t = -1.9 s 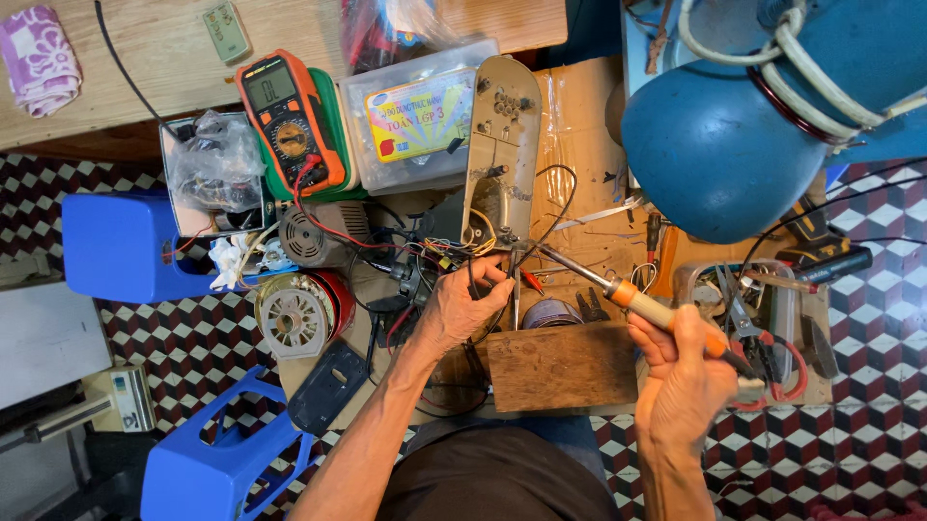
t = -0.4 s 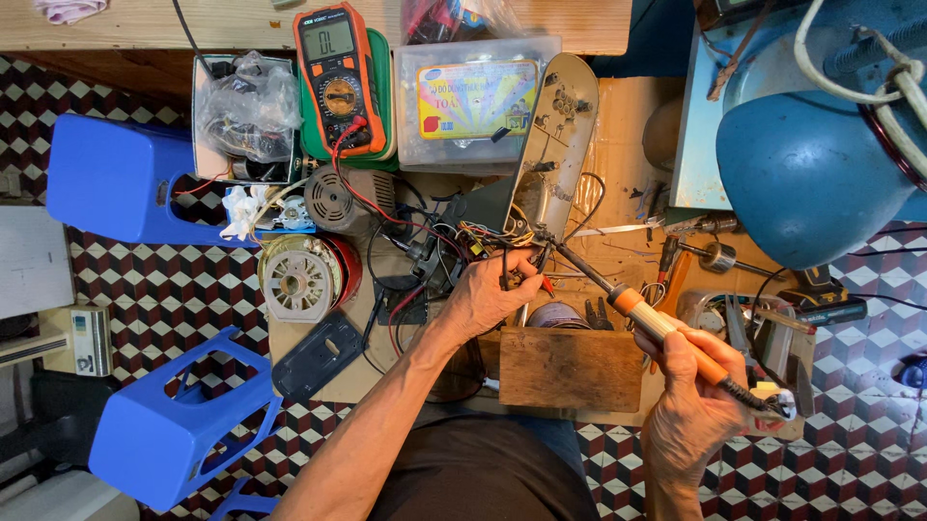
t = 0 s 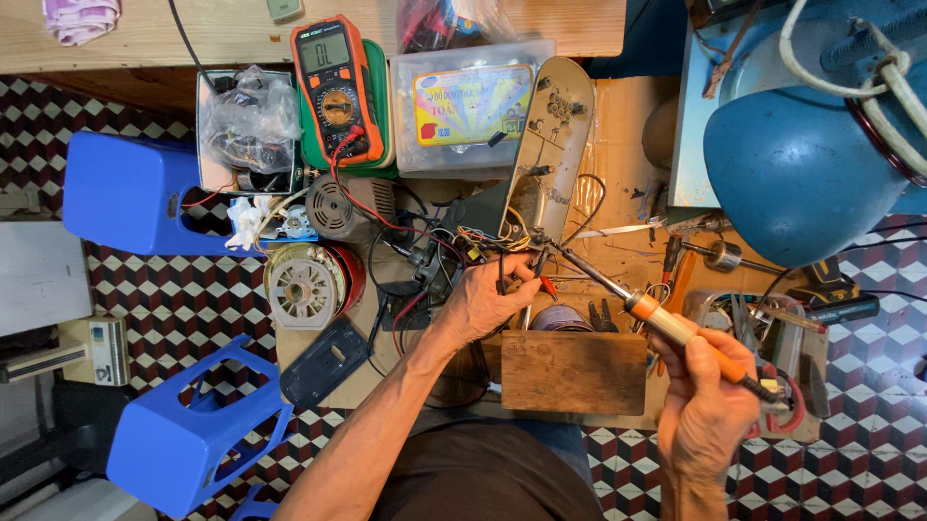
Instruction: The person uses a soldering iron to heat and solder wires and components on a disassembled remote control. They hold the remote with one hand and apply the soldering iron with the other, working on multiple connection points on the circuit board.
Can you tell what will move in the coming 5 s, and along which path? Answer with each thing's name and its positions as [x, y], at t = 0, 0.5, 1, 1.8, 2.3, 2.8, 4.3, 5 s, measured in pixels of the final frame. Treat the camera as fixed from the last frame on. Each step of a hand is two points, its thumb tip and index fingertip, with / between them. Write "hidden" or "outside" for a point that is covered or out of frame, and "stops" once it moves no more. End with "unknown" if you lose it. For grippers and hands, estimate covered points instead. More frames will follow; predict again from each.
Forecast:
orange-handled soldering iron: [659, 317] [656, 293] [640, 289] [636, 290] [665, 296] [674, 269] [703, 252] [702, 259]
disassembled beige and grey device with wires: [545, 165] [527, 173] [522, 178] [523, 179] [525, 177] [552, 165] [567, 158] [570, 160]
left hand: [536, 284]/[530, 276] [514, 296]/[511, 280] [510, 303]/[501, 298] [511, 303]/[500, 300] [515, 302]/[506, 299] [548, 293]/[537, 286] [558, 285]/[555, 265] [561, 289]/[551, 279]
right hand: [699, 342]/[706, 331] [706, 306]/[705, 295] [690, 300]/[679, 285] [683, 298]/[675, 291] [715, 310]/[719, 303] [735, 267]/[732, 271] [762, 238]/[742, 250] [760, 249]/[747, 255]

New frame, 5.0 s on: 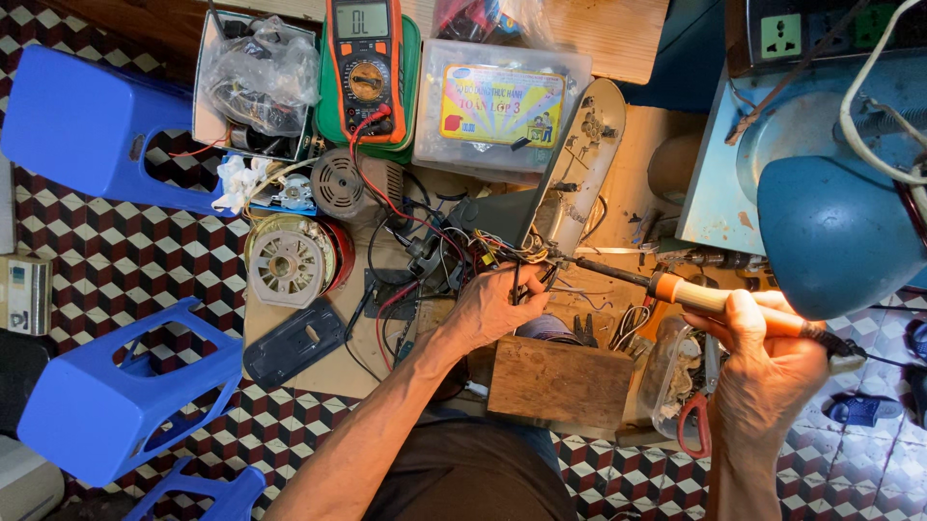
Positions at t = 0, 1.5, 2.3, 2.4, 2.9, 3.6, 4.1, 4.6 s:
orange-handled soldering iron: [687, 294] [632, 362] [668, 338] [668, 331] [668, 306] [662, 301] [680, 307] [677, 289]
disassembled beige and grey device with wires: [574, 178] [547, 202] [561, 189] [565, 187] stops
left hand: [546, 300]/[537, 289] [519, 330]/[509, 322] [533, 311]/[524, 304] [536, 309]/[527, 303] stops
right hand: [741, 293]/[727, 296] [680, 381]/[664, 375] [717, 359]/[713, 354] [718, 352]/[718, 347] [715, 320]/[724, 312] [713, 312]/[717, 307] [732, 320]/[735, 319] [733, 289]/[721, 290]

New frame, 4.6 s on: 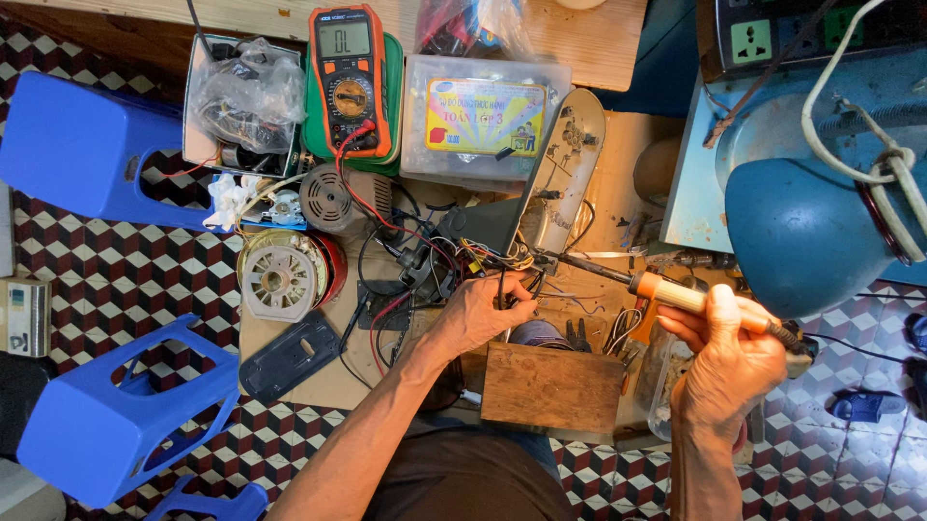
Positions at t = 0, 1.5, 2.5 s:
orange-handled soldering iron: [668, 291] [628, 342] [558, 294]
disassembled beige and grey device with wires: [553, 187] [515, 185] [479, 133]
left hand: [533, 309]/[523, 305] [488, 302]/[484, 297] [435, 222]/[430, 234]
right hand: [723, 289]/[712, 290] [677, 363]/[665, 355] [560, 323]/[580, 312]

